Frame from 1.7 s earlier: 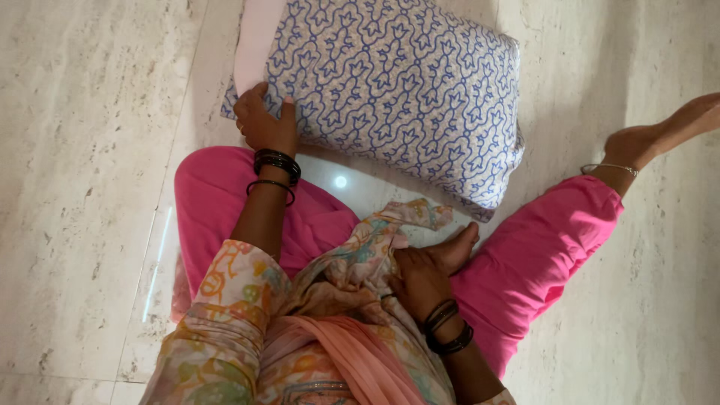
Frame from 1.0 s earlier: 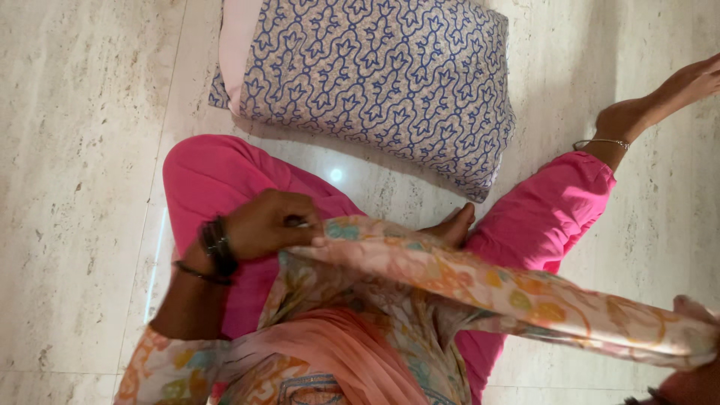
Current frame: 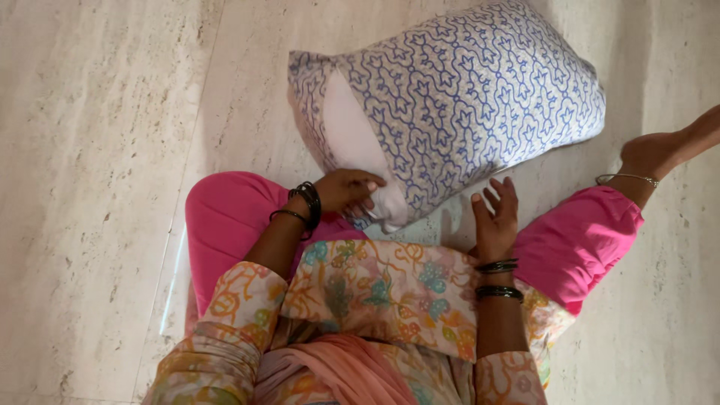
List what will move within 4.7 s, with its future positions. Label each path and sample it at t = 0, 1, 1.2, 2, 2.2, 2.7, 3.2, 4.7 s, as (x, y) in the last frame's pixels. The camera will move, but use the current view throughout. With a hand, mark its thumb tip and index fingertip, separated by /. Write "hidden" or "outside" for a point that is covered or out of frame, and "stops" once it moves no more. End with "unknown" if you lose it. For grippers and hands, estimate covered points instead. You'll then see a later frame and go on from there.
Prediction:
white pillow: (353, 141) (409, 167) (413, 163) (407, 178) (409, 183) (366, 189) (400, 178) (360, 129)
blue patterned pillowcase: (467, 107) (482, 94) (486, 92) (475, 97) (482, 100) (459, 110) (474, 93) (485, 90)
left hand: (372, 185)/(381, 186) (370, 173)/(363, 150) (364, 159)/(359, 150) (351, 162)/(348, 139) (353, 156)/(355, 146) (333, 135)/(328, 125) (358, 183)/(363, 180) (375, 166)/(369, 154)
right hand: (476, 196)/(497, 177) (449, 208)/(455, 196) (406, 201)/(402, 187) (423, 209)/(419, 197) (462, 218)/(465, 203) (424, 223)/(421, 217) (439, 212)/(463, 192) (390, 225)/(381, 214)

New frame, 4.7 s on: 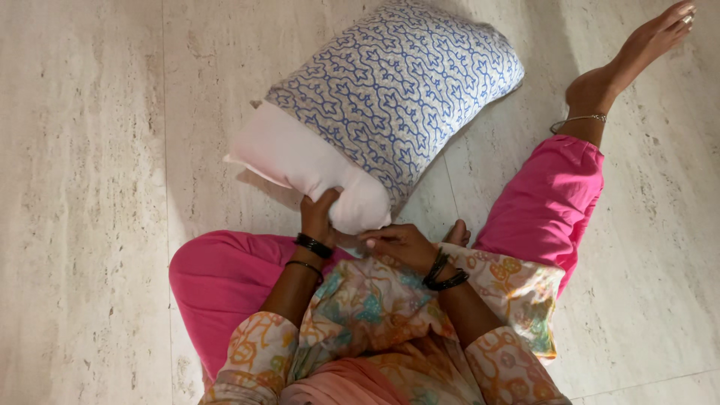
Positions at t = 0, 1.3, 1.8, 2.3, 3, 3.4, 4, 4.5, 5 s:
white pillow: (304, 163) (182, 211) (245, 171) (209, 141) (196, 106) (170, 168) (182, 144) (185, 172) (228, 182)
blue patterned pillowcase: (399, 92) (368, 176) (377, 154) (391, 124) (378, 140) (372, 169) (362, 149) (381, 153) (422, 189)
left hand: (338, 188)/(331, 177) (181, 200)/(172, 182) (229, 171)/(207, 180) (221, 187)/(196, 167) (221, 169)/(192, 153) (227, 194)/(203, 163) (188, 179)/(168, 160) (149, 185)/(154, 179) (147, 196)/(155, 195)
right hand: (371, 239)/(361, 231) (583, 191)/(576, 206) (479, 168)/(499, 167) (492, 184)/(499, 167) (477, 200)/(488, 177) (478, 194)/(494, 169) (470, 227)/(474, 188) (626, 204)/(585, 173) (621, 217)/(620, 218)

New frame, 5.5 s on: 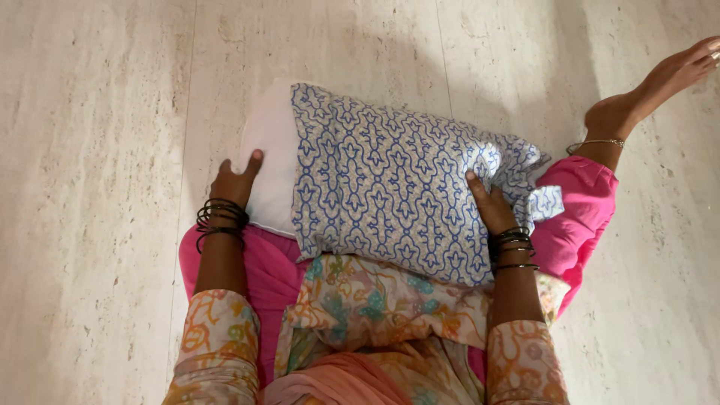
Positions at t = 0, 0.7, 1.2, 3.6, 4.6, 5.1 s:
white pillow: (270, 158) (235, 92) (264, 112) (402, 151) (409, 202) (407, 226)
blue patterned pillowcase: (405, 186) (475, 117) (421, 137) (618, 125) (388, 133) (373, 165)
left hand: (261, 153)/(229, 164) (225, 167)/(199, 133) (246, 152)/(267, 152) (351, 226)/(353, 238) (223, 160)/(233, 147) (193, 168)/(208, 151)
right hand: (473, 177)/(486, 185) (505, 175)/(526, 153) (469, 210)/(474, 198) (563, 15)/outside (432, 225)/(440, 191) (486, 239)/(478, 226)

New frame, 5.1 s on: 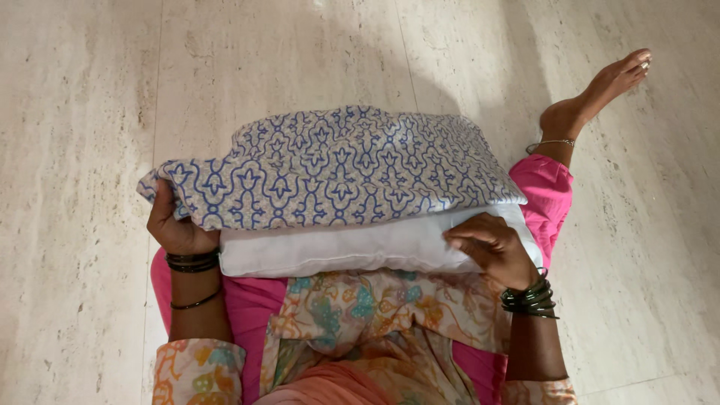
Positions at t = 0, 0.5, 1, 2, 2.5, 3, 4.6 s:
blue patterned pillowcase: (349, 171) (354, 165) (361, 165) (385, 173) (377, 187) (393, 119) (397, 147)
left hand: (160, 181)/(176, 163) (130, 185)/(152, 165) (177, 188)/(166, 175) (82, 216)/(42, 186) outside outside (246, 206)/(251, 210)
right hand: (463, 240)/(455, 227) (573, 186)/(566, 192) (530, 178)/(539, 161) unknown

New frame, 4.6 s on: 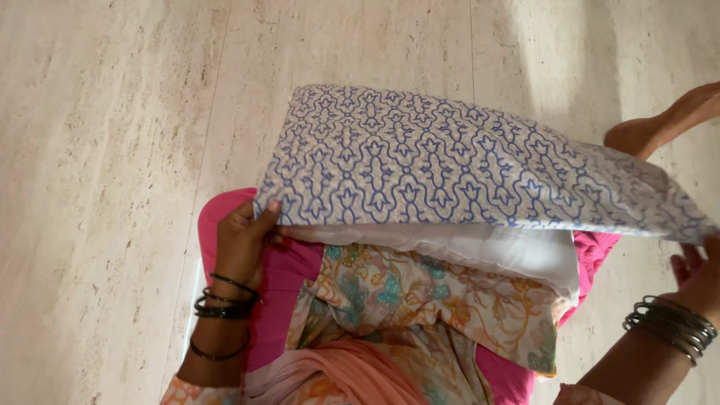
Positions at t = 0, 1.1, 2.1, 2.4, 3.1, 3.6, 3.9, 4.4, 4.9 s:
blue patterned pillowcase: (450, 169) (429, 188) (427, 187) (428, 195) (448, 232) (460, 229) (451, 235) stops
left hand: (277, 206)/(282, 209) (366, 307)/(375, 296) (361, 307)/(378, 285) (364, 303)/(384, 292) (344, 207)/(334, 191) (351, 203)/(368, 177) (307, 206)/(320, 187) (330, 266)/(337, 263) (343, 260)/(347, 254)

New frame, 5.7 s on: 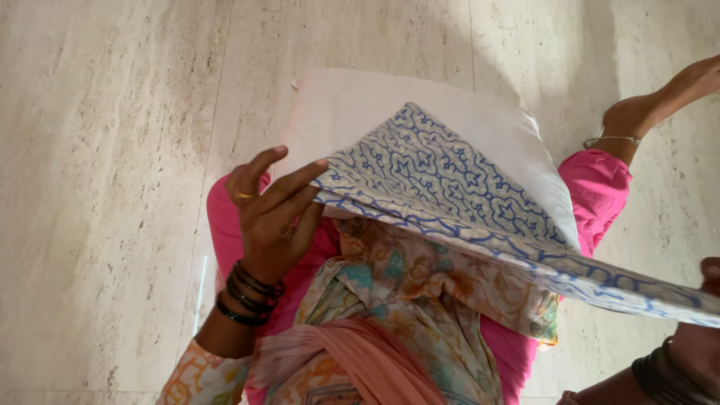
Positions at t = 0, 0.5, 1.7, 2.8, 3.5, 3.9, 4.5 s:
blue patterned pillowcase: (450, 202) (493, 189) (424, 145) (408, 138) (415, 111) (415, 120) (407, 118)
left hand: (319, 195)/(317, 192) (355, 103)/(361, 87) (420, 152)/(414, 116) (337, 136)/(296, 105) (381, 118)/(367, 78) (351, 118)/(339, 77) (349, 107)/(323, 75)
right hand: outside/(716, 305) outside (418, 151)/(430, 124) (467, 170)/(509, 145) (454, 154)/(491, 120) (316, 142)/(323, 97) (499, 68)/(531, 54)

